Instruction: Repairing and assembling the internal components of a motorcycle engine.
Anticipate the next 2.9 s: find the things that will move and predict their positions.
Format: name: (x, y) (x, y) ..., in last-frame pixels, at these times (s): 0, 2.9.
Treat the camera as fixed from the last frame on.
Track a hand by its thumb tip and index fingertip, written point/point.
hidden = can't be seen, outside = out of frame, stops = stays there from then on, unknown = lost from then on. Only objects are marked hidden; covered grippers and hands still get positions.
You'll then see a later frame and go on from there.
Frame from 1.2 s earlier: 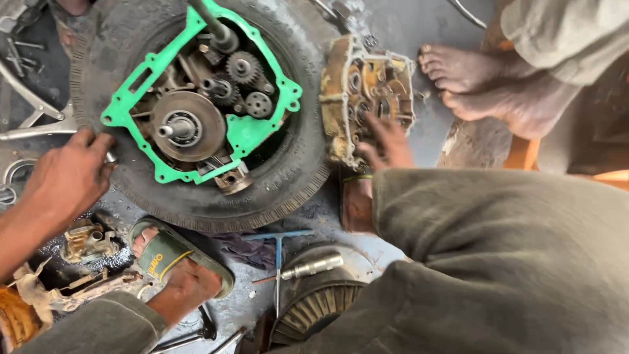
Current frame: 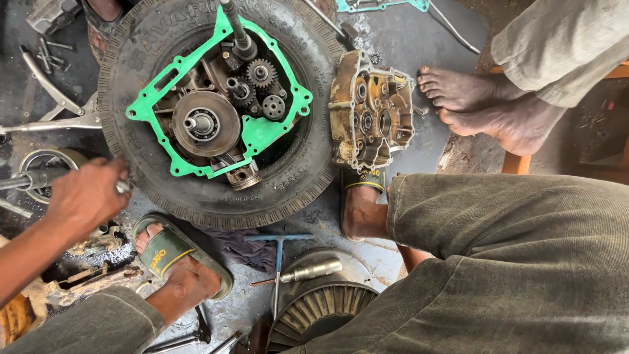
left hand: (122, 195)/(120, 175) outside
right hand: (402, 202)/(402, 182) (258, 225)/(246, 208)

